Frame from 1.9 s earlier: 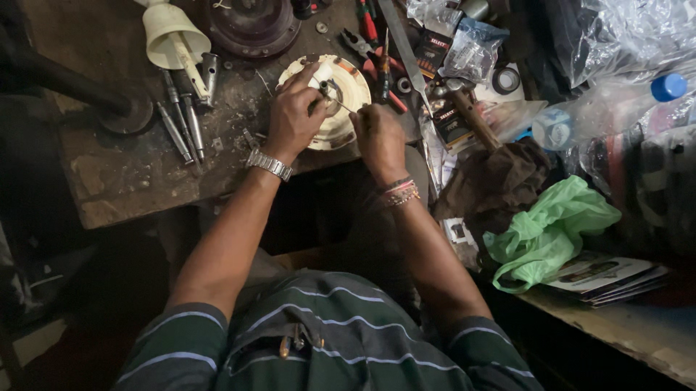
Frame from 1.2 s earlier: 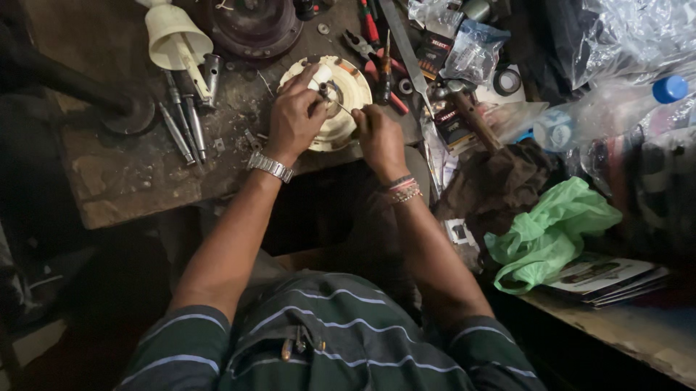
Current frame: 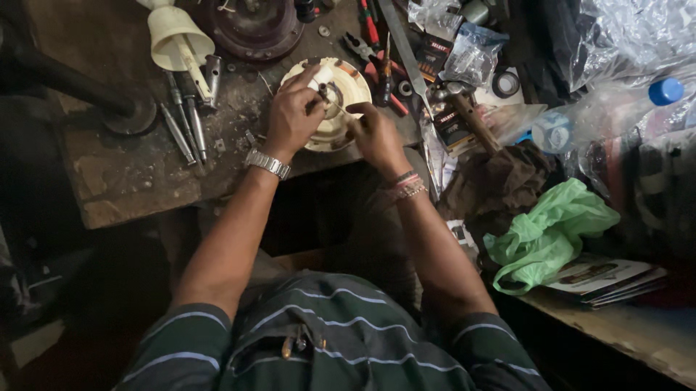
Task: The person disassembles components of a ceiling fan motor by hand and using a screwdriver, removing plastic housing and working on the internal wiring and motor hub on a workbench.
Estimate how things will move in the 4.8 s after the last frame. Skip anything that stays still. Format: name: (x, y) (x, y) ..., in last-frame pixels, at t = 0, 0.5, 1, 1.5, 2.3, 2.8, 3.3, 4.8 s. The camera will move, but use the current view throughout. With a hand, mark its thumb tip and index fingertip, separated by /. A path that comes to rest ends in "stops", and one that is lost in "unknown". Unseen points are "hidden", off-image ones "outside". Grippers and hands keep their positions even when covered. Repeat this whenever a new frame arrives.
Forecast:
small green-handled screwdriver: (358, 118) (356, 117) (358, 117) (356, 117) (397, 140) (361, 155) (358, 136) (392, 141)
left hand: (323, 105)/(317, 105) (322, 105)/(316, 106) (320, 105)/(314, 108) (323, 106)/(314, 107) (282, 117)/(278, 104) (331, 137)/(332, 126) (327, 137)/(329, 130) (315, 113)/(313, 109)
right hand: (348, 119)/(351, 109) (346, 116)/(349, 114) (349, 115)/(347, 114) (349, 116)/(341, 109) (395, 144)/(393, 142) (349, 156)/(351, 139) (344, 133)/(351, 139) (379, 133)/(387, 121)

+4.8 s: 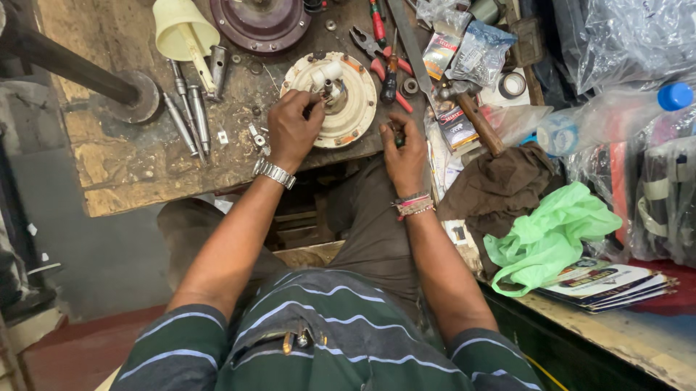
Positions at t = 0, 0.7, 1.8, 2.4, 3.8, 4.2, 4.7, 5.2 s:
small green-handled screwdriver: (397, 136) (395, 137) (365, 106) (362, 104) (361, 106) (359, 106) (377, 125) (359, 174)
left hand: (321, 105)/(318, 102) (326, 102)/(320, 100) (329, 106)/(325, 101) (323, 106)/(319, 101) (327, 104)/(323, 100) (328, 104)/(325, 101) (307, 117)/(295, 98) (297, 137)/(257, 109)
right hand: (384, 128)/(393, 116) (380, 127)/(389, 118) (346, 107)/(352, 92) (340, 101)/(347, 93) (339, 102)/(344, 95) (337, 104)/(343, 96) (361, 120)/(365, 115) (347, 171)/(346, 161)

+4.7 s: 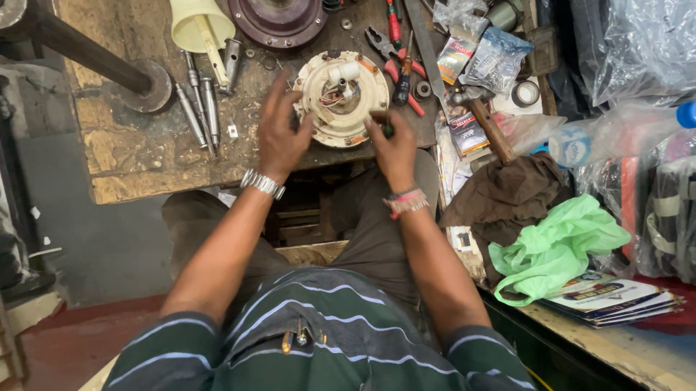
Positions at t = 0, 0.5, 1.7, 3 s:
small green-handled screwdriver: (384, 125) (364, 174) (361, 171) (379, 150)
left hand: (314, 114)/(302, 95) (302, 134)/(264, 105) (261, 139)/(233, 106) (341, 143)/(309, 68)
right hand: (368, 120)/(372, 115) (352, 170)/(351, 160) (353, 169)/(352, 158) (367, 144)/(386, 127)

